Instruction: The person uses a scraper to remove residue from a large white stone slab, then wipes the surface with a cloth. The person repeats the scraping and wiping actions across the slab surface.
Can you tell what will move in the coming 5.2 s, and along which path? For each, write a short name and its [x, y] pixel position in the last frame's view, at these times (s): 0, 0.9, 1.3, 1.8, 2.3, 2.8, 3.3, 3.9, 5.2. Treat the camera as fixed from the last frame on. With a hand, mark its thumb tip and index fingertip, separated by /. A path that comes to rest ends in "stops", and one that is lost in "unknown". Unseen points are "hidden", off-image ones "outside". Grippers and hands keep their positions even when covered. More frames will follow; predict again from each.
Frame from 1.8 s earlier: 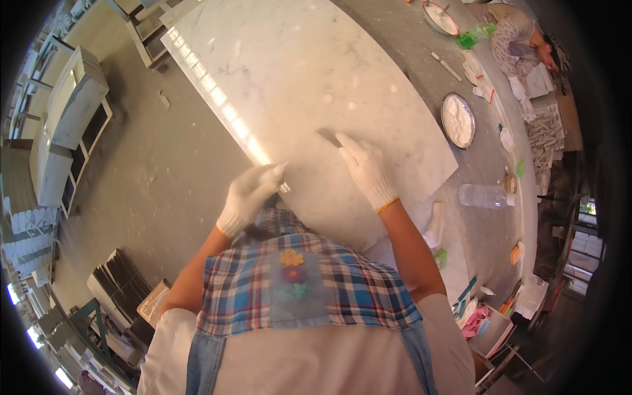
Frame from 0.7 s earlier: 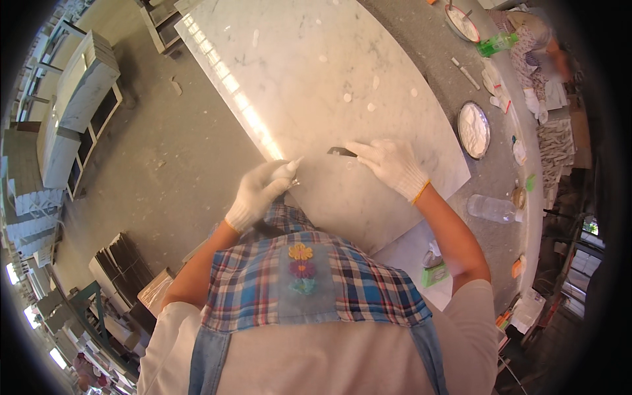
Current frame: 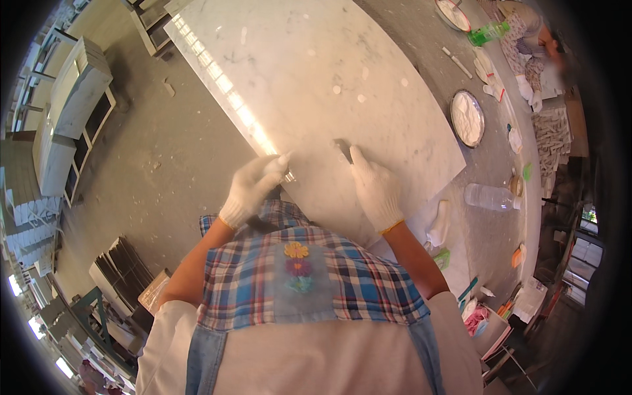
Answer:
dark metal scraper blade: [345, 150] [371, 172] [369, 209] [367, 202] [367, 200] [365, 207] [364, 215] [363, 191] [265, 153]
small white glue bottle: [279, 163] [275, 163] [272, 157] [269, 154] [268, 152] [269, 154] [269, 156] [252, 164] [216, 175]
left hand: [283, 167]/[282, 164] [278, 167]/[279, 162] [276, 167]/[273, 153] [273, 164]/[270, 151] [271, 163]/[271, 152] [273, 162]/[272, 150] [273, 164]/[273, 151] [254, 174]/[257, 164] [223, 186]/[228, 180]
right hand: [354, 170]/[356, 150] [381, 191]/[381, 173] [378, 225]/[378, 208] [375, 221]/[378, 204] [374, 218]/[378, 200] [374, 224]/[375, 203] [381, 225]/[376, 209] [354, 209]/[351, 209] [273, 172]/[271, 176]

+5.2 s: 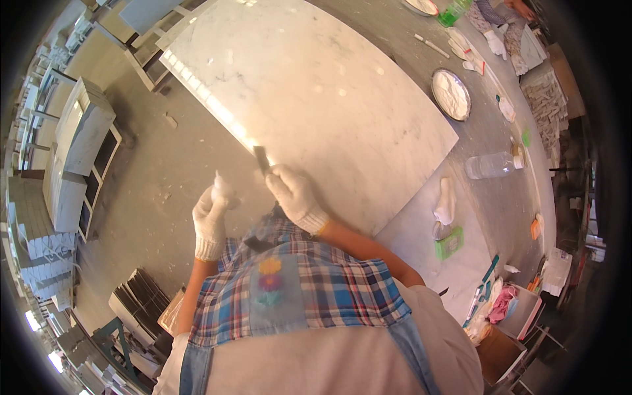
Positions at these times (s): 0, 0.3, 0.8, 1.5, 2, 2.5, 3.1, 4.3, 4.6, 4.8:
dark metal scraper blade: [262, 159] [344, 121] [309, 131] [263, 135] [257, 137] [269, 130] [313, 130] [309, 136] stops
small white glue bottle: [219, 186] [232, 190] [266, 192] [263, 184] [261, 182] [260, 183] [263, 181] stops
left hand: [226, 194]/[231, 190] [236, 196]/[237, 187] [268, 196]/[271, 193] [265, 191]/[269, 185] [263, 188]/[267, 183] [261, 190]/[266, 183] [265, 184]/[269, 183] [265, 183]/[271, 180] stops
right hand: [271, 175]/[271, 181] [336, 144]/[330, 146] [324, 141]/[326, 137] [273, 145]/[273, 136] [272, 148]/[273, 139] [284, 141]/[279, 126] [325, 143]/[322, 128] [320, 148]/[316, 131] [321, 145]/[317, 129] [317, 147]/[314, 132]

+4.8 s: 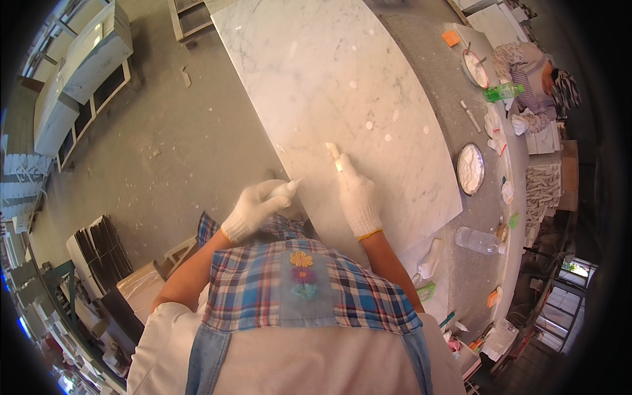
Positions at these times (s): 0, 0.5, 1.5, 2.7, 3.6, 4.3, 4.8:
dark metal scraper blade: [335, 155] [335, 160] [338, 139] [318, 80] [303, 121] [320, 140] [388, 222]
small white glue bottle: [287, 189] [286, 190] [289, 190] [276, 190] [273, 193] [288, 192] [367, 214]
left hand: [289, 195]/[291, 190] [286, 197]/[290, 188] [286, 198]/[288, 189] [278, 198]/[281, 189] [275, 201]/[280, 194] [285, 201]/[289, 191] [360, 215]/[360, 207]
right hand: [341, 172]/[343, 157] [340, 175]/[343, 160] [345, 161]/[346, 162] [311, 103]/[304, 108] [309, 141]/[309, 145] [325, 164]/[323, 168] [380, 239]/[367, 236]

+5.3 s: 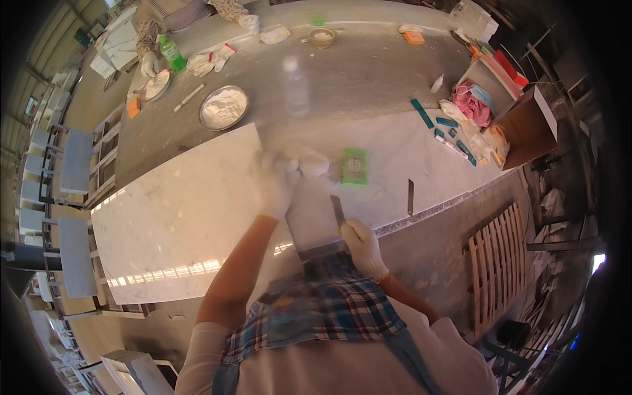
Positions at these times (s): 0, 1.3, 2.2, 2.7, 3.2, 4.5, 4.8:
dark metal scraper blade: [338, 210] [337, 211] [379, 214] stops
small white glue bottle: [291, 176] [287, 161] stops
dark metal scraper blade: [411, 197] [411, 197] [385, 212] [383, 218] [390, 207] stops
left hand: [294, 170]/[285, 165] [335, 224]/[335, 231] [377, 218]/[375, 222] [380, 217]/[377, 224] [371, 216]/[369, 222] [371, 219]/[367, 227] [371, 220]/[367, 227]
right hand: [344, 227]/[341, 233] [361, 232]/[366, 227] [385, 232]/[386, 223] [381, 232]/[383, 223] [384, 230]/[388, 219] [388, 231]/[389, 222] [394, 227]/[395, 223]

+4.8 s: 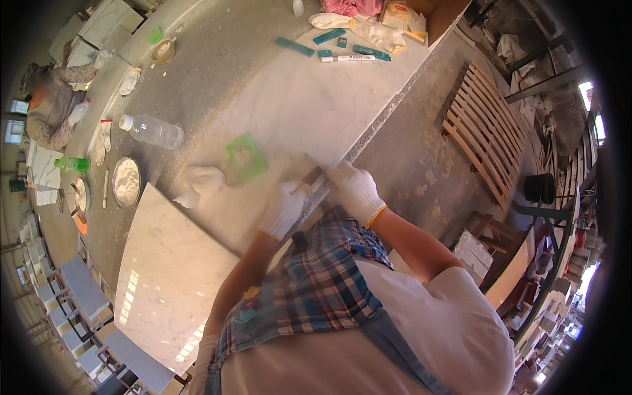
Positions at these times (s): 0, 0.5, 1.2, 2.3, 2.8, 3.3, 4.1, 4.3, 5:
dark metal scraper blade: [312, 176] [307, 177] [305, 177] [263, 201] [269, 194] [238, 169] [236, 164] [231, 156] [235, 163]
dark metal scraper blade: [315, 164] [309, 176] [306, 182] [289, 177] [335, 134] [312, 132] stops
teal plastic blade case: [295, 46] [295, 46] [295, 46] [295, 46] [295, 46] [295, 46] [295, 46] [292, 47] [241, 115]
left hand: [305, 188]/[307, 196] [295, 196]/[284, 171] [294, 189]/[287, 177] [264, 213]/[272, 222] [271, 208]/[278, 217] [249, 180]/[251, 181] [243, 167]/[225, 156] [244, 165]/[223, 155] [262, 118]/[275, 126]
right hand: [334, 181]/[332, 175] [331, 196]/[328, 190] [327, 201]/[323, 192] [308, 192]/[306, 187] [350, 145]/[349, 142] [325, 116]/[325, 105] [322, 57]/[323, 52] [304, 60]/[308, 56] [272, 101]/[267, 88]

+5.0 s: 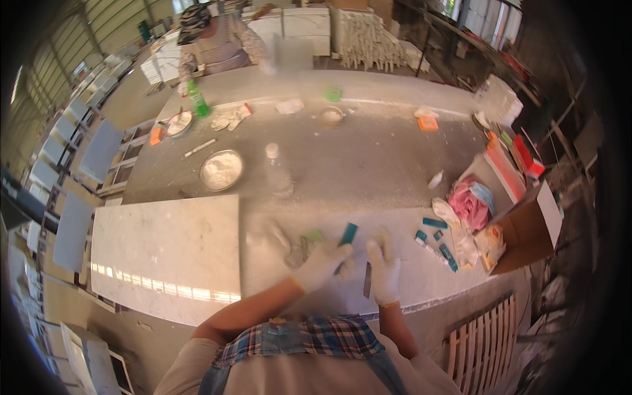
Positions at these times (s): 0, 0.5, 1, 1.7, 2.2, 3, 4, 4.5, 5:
teal plastic blade case: [347, 239] [339, 258] [344, 264] [343, 276] [336, 281] [347, 270] [355, 244] stops
small teal case cap: hidden [389, 230] [399, 241] stops
dark metal scraper blade: hidden hidden hidden hidden [354, 274] [397, 235] [347, 235] [309, 267] [238, 320]
left hand: [351, 247]/[352, 257] [343, 266]/[339, 275] [345, 276]/[345, 274] [344, 283]/[344, 283] [336, 290]/[335, 290] [346, 281]/[348, 275] [320, 229]/[336, 236] [302, 259]/[309, 263] [240, 317]/[250, 326]
right hand: [367, 244]/[372, 229] [391, 216]/[386, 219] [360, 255]/[354, 251] [369, 262]/[368, 261] [363, 269]/[361, 272] [418, 235]/[413, 235] [368, 253]/[365, 246] [325, 279]/[323, 270] [275, 242]/[273, 218]

